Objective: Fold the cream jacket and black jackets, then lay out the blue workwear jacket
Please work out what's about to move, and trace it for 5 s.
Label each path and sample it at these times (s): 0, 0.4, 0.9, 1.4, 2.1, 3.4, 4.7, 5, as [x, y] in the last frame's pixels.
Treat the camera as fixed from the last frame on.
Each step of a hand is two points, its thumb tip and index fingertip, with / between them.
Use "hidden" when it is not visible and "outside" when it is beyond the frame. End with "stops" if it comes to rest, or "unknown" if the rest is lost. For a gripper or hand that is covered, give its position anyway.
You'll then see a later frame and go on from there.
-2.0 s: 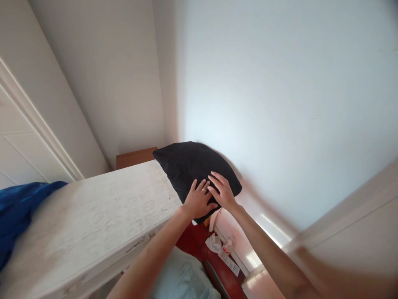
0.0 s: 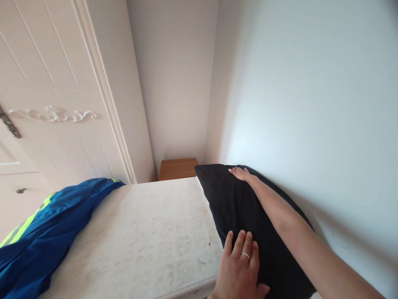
blue workwear jacket with reflective stripes and white logo: [50, 233] [50, 233] [50, 233] [50, 233] [50, 233] [80, 282] [151, 274] [114, 296]
left hand: [274, 290]/[257, 242] [273, 290]/[258, 242] [276, 291]/[258, 243] [225, 295]/[227, 260] outside outside [132, 245]/[99, 207] outside
right hand: [228, 169]/[230, 167] [224, 167]/[228, 165] [212, 171]/[214, 170] [164, 203]/[172, 206] [51, 229]/[63, 222] [142, 131]/[140, 134] [144, 92]/[150, 76] [160, 164]/[161, 146]

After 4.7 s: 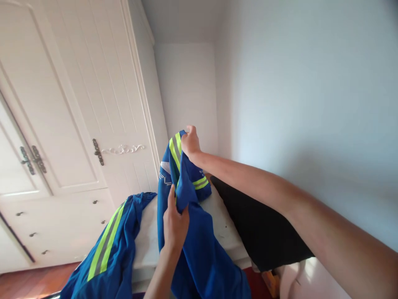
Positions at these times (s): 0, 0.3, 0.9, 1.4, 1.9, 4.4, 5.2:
blue workwear jacket with reflective stripes and white logo: [193, 224] [177, 233] [150, 255] [184, 249] [176, 260] [173, 257] [185, 248]
left hand: [186, 201]/[171, 185] [148, 192]/[142, 186] [119, 201]/[116, 197] [170, 215]/[164, 196] [219, 245]/[205, 210] [138, 228]/[138, 232] [166, 243]/[160, 246]
right hand: [183, 136]/[185, 128] [191, 169]/[189, 160] [200, 200]/[191, 187] [210, 161]/[205, 158] [205, 179]/[197, 181] [219, 180]/[220, 185] [216, 181]/[218, 180]

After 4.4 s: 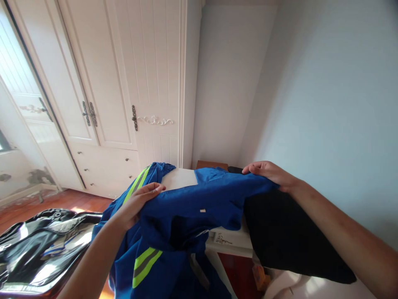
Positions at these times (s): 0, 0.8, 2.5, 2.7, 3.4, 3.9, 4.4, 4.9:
blue workwear jacket with reflective stripes and white logo: [190, 220] [198, 218] [196, 225] [198, 225] [200, 166] [212, 197] [210, 201] [207, 223]
left hand: [164, 187]/[162, 191] [182, 208]/[177, 209] [180, 224]/[191, 216] [173, 219]/[190, 210] [152, 80]/[133, 87] [182, 89]/[162, 102] [204, 140]/[195, 141] [195, 175]/[188, 172]
right hand: [247, 170]/[245, 175] [241, 170]/[242, 171] [243, 209]/[232, 202] [248, 205]/[241, 195] [288, 38]/[286, 45] [272, 82]/[273, 96] [242, 140]/[241, 141] [234, 168]/[234, 172]

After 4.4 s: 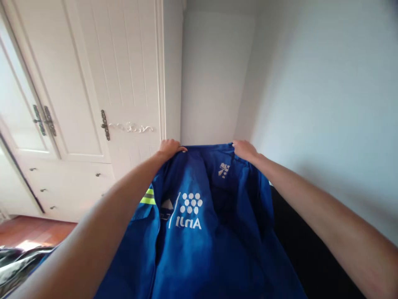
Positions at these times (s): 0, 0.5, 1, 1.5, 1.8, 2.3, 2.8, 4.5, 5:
blue workwear jacket with reflective stripes and white logo: [199, 224] [198, 250] [196, 232] [193, 244] [195, 253] [195, 253] [197, 250] [194, 253] [190, 254]
left hand: [187, 150]/[177, 151] [180, 192]/[171, 189] [165, 168]/[163, 168] [169, 180]/[164, 179] [174, 202]/[171, 197] outside outside outside outside
right hand: [233, 148]/[232, 149] [226, 180]/[226, 183] [222, 166]/[226, 168] [223, 179]/[224, 176] [231, 216]/[229, 207] [245, 295]/[242, 279] outside outside outside

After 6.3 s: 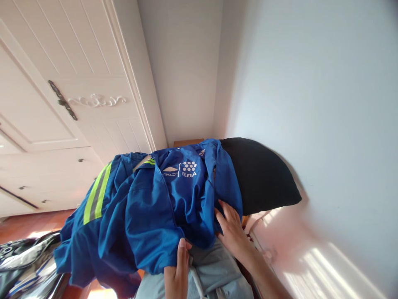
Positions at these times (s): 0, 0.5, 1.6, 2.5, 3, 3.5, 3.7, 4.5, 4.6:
blue workwear jacket with reflective stripes and white logo: [180, 203] [180, 202] [180, 204] [177, 199] stops
right hand: [221, 227]/[212, 210] [228, 213]/[219, 210] [245, 202]/[245, 200] [200, 224]/[200, 219] [198, 227]/[199, 216] [197, 227]/[196, 219] [194, 234]/[194, 221] [196, 228]/[190, 214] [195, 227]/[189, 214]

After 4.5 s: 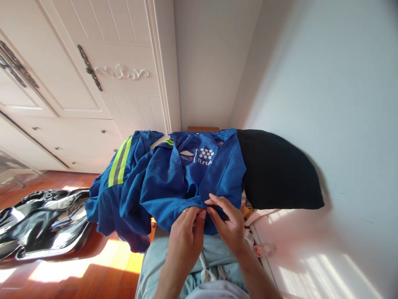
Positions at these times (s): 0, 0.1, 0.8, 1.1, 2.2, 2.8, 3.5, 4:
left hand: [202, 214]/[207, 218] [203, 216]/[206, 218] [201, 208]/[201, 203] [202, 207]/[202, 206] [207, 198]/[207, 192] [211, 201]/[215, 196] [206, 204]/[213, 202] [191, 220]/[195, 204]
right hand: [211, 209]/[208, 195] [211, 208]/[207, 194] [214, 208]/[211, 194] [212, 209]/[210, 196] [216, 202]/[213, 187] [218, 206]/[225, 194] [212, 213]/[216, 196] [212, 216]/[211, 210]

